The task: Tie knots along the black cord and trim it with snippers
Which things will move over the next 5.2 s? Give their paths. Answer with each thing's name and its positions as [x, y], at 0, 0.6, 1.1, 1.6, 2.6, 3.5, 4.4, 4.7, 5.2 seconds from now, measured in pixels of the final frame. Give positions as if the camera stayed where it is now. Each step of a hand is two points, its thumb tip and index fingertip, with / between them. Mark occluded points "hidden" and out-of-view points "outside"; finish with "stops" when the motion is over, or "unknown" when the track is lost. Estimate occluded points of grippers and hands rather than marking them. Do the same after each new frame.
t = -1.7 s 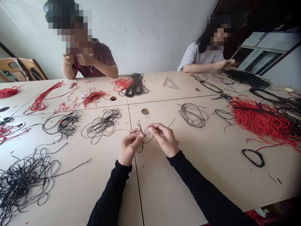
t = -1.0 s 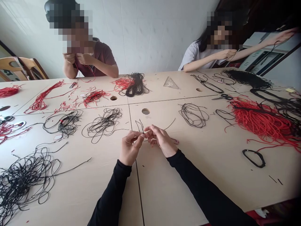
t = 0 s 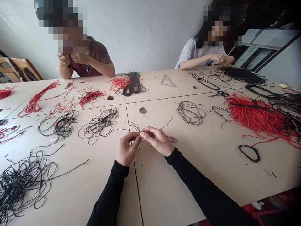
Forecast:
thin black cord: [139, 136] [140, 136] [138, 135] [144, 127] [140, 136] [141, 135] [140, 135] [140, 135] [137, 136]
left hand: [143, 136]/[143, 136] [143, 136]/[144, 135] [128, 135]/[130, 131] [56, 137]/[51, 132] [142, 133]/[141, 136] [138, 136]/[139, 133] [144, 135]/[145, 141] [144, 135]/[144, 136] [140, 134]/[140, 132]
right hand: [142, 133]/[140, 135] [143, 132]/[143, 135] [145, 130]/[144, 132] [151, 124]/[150, 126] [144, 132]/[141, 134] [145, 132]/[145, 137] [143, 133]/[144, 137] [144, 132]/[143, 135] [143, 134]/[140, 135]

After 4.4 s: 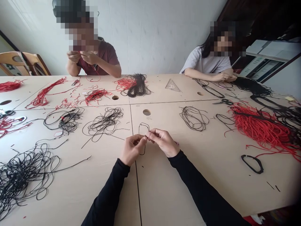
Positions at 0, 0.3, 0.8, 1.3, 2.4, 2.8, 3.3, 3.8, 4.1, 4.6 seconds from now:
left hand: [148, 136]/[148, 143] [148, 137]/[148, 138] [144, 135]/[144, 133] [144, 134]/[142, 134] [146, 136]/[144, 137] [149, 138]/[146, 141] [147, 136]/[144, 141] [142, 133]/[143, 135] [145, 135]/[144, 135] [142, 133]/[141, 136]

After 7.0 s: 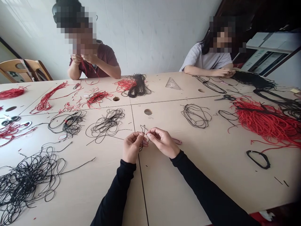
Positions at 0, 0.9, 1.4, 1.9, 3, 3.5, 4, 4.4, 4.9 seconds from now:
left hand: [145, 133]/[144, 136] [149, 135]/[148, 139] [147, 134]/[145, 137] [142, 132]/[140, 135] [151, 136]/[149, 139] [146, 134]/[144, 136] stops

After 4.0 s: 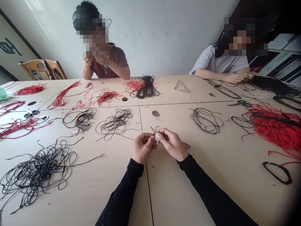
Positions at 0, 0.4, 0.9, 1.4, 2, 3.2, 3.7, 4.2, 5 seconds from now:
left hand: [157, 135]/[154, 137] [157, 136]/[155, 135] [156, 135]/[153, 137] [152, 132]/[150, 135] [160, 137]/[156, 140] [147, 131]/[147, 132] [150, 132]/[150, 134] [149, 132]/[148, 134] [152, 133]/[150, 135]
right hand: [157, 134]/[155, 136] [157, 135]/[156, 137] [157, 135]/[155, 137] [159, 134]/[156, 136] [159, 132]/[156, 134] [159, 133]/[159, 136] [150, 139]/[150, 141] [151, 137]/[152, 142] [157, 133]/[156, 136]

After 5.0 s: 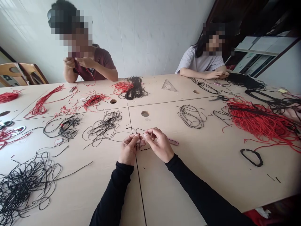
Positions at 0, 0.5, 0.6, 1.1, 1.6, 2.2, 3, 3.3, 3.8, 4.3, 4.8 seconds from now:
left hand: [140, 135]/[139, 137] [142, 136]/[141, 134] [143, 136]/[141, 133] [147, 138]/[145, 133] [144, 136]/[144, 138] [146, 138]/[144, 136] [143, 136]/[142, 137] [141, 135]/[140, 137] [143, 135]/[142, 138] [147, 137]/[147, 140] [141, 135]/[140, 136]

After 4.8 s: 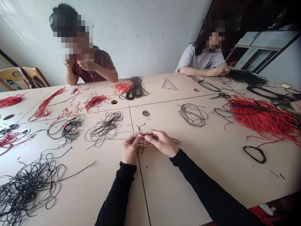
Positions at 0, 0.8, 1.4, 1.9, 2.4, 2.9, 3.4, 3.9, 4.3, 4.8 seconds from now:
left hand: [143, 135]/[142, 136] [149, 137]/[147, 138] [141, 133]/[140, 136] [133, 132]/[133, 135] [136, 132]/[135, 136] [146, 135]/[145, 140] [143, 134]/[143, 135] [144, 135]/[144, 134] stops
right hand: [146, 137]/[143, 137] [148, 133]/[147, 136] [148, 134]/[148, 138] [152, 129]/[155, 135] [153, 129]/[153, 132] [148, 133]/[144, 135] [146, 136]/[145, 139] [147, 135]/[145, 139] [147, 135]/[143, 138] [147, 134]/[145, 134]

